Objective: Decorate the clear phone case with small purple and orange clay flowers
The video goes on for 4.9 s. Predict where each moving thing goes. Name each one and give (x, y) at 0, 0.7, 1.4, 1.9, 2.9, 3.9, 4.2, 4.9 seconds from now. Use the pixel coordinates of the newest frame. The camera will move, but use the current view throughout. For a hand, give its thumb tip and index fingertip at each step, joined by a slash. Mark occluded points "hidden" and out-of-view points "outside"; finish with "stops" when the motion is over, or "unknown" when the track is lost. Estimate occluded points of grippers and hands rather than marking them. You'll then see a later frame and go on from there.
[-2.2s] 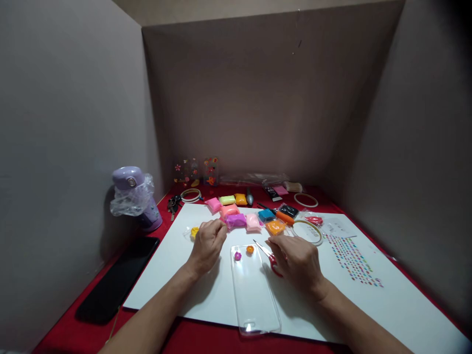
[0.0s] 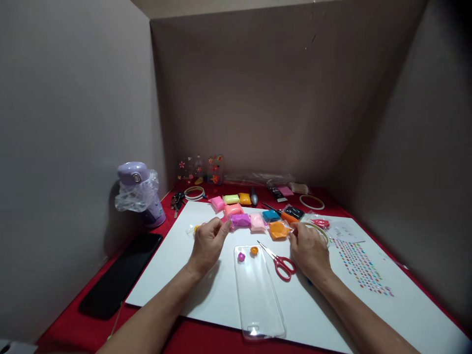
orange clay packet in clear wrapper: (279, 230) (276, 230) (276, 228) (279, 229) (271, 241) (264, 249) (265, 252) (267, 254)
left hand: (230, 222)/(223, 239) (229, 222)/(221, 239) (230, 222)/(220, 239) (230, 223)/(221, 239) (259, 240)/(257, 230) (263, 250)/(271, 240) (261, 252)/(269, 241) (262, 255)/(271, 239)
right hand: (293, 232)/(292, 226) (291, 232)/(291, 227) (275, 233)/(282, 224) (274, 231)/(287, 221) (280, 244)/(281, 235) (280, 257)/(275, 257) (276, 258)/(273, 259) (274, 257)/(266, 252)

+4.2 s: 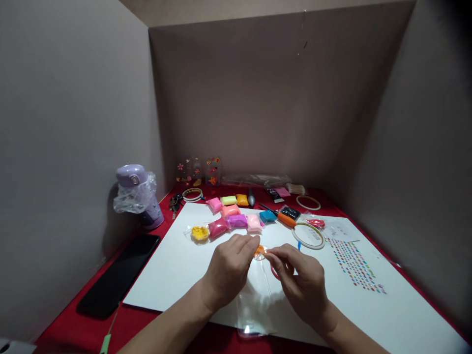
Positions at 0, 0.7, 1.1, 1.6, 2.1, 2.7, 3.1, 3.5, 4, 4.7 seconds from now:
orange clay packet in clear wrapper: (259, 251) (260, 252) (259, 255) (257, 254) (255, 260) (254, 268) (253, 271) (254, 269) (253, 252) (253, 253)
left hand: (255, 251)/(263, 240) (256, 254)/(265, 239) (257, 254)/(266, 240) (255, 257)/(265, 245) (258, 261)/(267, 265) (266, 267)/(266, 276) (263, 273)/(262, 275) (263, 270)/(260, 274) (253, 256)/(263, 252) (256, 258)/(266, 254)
right hand: (270, 256)/(267, 258) (267, 256)/(260, 251) (266, 256)/(261, 255) (270, 260)/(262, 252) (267, 257)/(260, 253) (276, 263)/(262, 258) (273, 266)/(260, 262) (269, 261)/(266, 265) (274, 246)/(274, 257) (268, 251)/(267, 257)

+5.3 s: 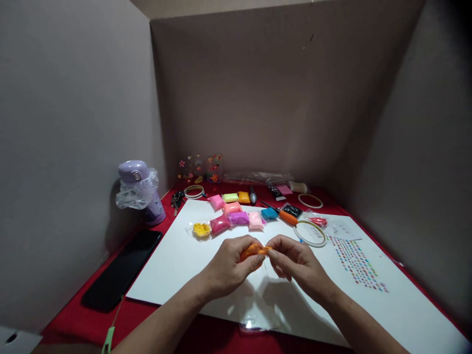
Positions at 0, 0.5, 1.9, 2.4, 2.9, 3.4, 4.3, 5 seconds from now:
orange clay packet in clear wrapper: (250, 253) (247, 253) (215, 226) (210, 235) (204, 237) stops
small piece of orange clay: (266, 251) (266, 251) (284, 230) (282, 232) (265, 239) (252, 244) (252, 241) (249, 237)
left hand: (264, 258)/(265, 257) (261, 258)/(261, 260) (215, 212)/(217, 213) (209, 222)/(211, 223) (257, 244)/(260, 236) (264, 252)/(258, 243) (257, 240)/(256, 239) (252, 234)/(252, 238)
right hand: (268, 251)/(268, 257) (267, 248)/(267, 257) (287, 233)/(284, 235) (288, 233)/(281, 235) (280, 232)/(266, 242) (274, 240)/(254, 246) (285, 231)/(257, 243) (283, 235)/(260, 244)

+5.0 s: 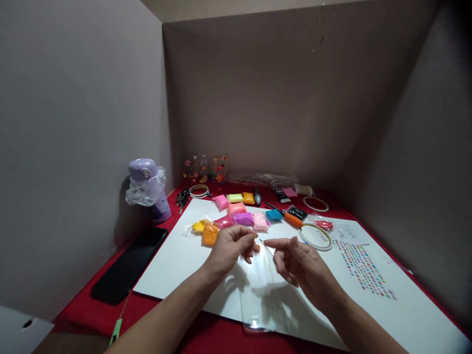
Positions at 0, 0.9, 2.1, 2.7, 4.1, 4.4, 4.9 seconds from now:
small piece of orange clay: (255, 237) (260, 247) (259, 249) (260, 249) hidden hidden hidden
left hand: (258, 234)/(257, 238) (262, 243)/(259, 241) (263, 238)/(260, 249) (264, 243)/(266, 246) (257, 236)/(253, 234) stops
right hand: (290, 236)/(266, 244) (284, 237)/(275, 247) (274, 249)/(279, 259) (276, 248)/(281, 265) (270, 257)/(273, 275) (274, 248)/(277, 263) (289, 234)/(284, 236)

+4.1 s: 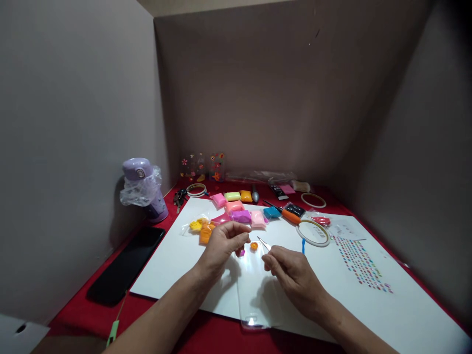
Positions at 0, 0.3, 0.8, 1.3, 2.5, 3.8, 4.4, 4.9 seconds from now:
left hand: (253, 234)/(250, 232) (254, 235)/(249, 232) (253, 236)/(249, 232) (258, 241)/(253, 237) (268, 253)/(267, 252) (265, 247)/(265, 242) (268, 248)/(266, 245) (267, 247)/(265, 248)
right hand: (266, 255)/(270, 273) (271, 246)/(274, 260) (286, 231)/(281, 234) (286, 233)/(281, 232) (267, 248)/(267, 259) stops

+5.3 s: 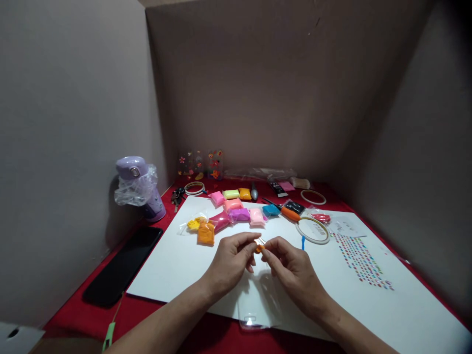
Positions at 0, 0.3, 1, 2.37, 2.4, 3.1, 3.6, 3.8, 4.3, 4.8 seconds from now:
left hand: (260, 243)/(265, 237) (263, 247)/(265, 249) (267, 248)/(262, 247) (263, 249)/(260, 252) (263, 249)/(260, 252) (264, 249)/(261, 253) (261, 244)/(265, 251) (263, 245)/(263, 248) stops

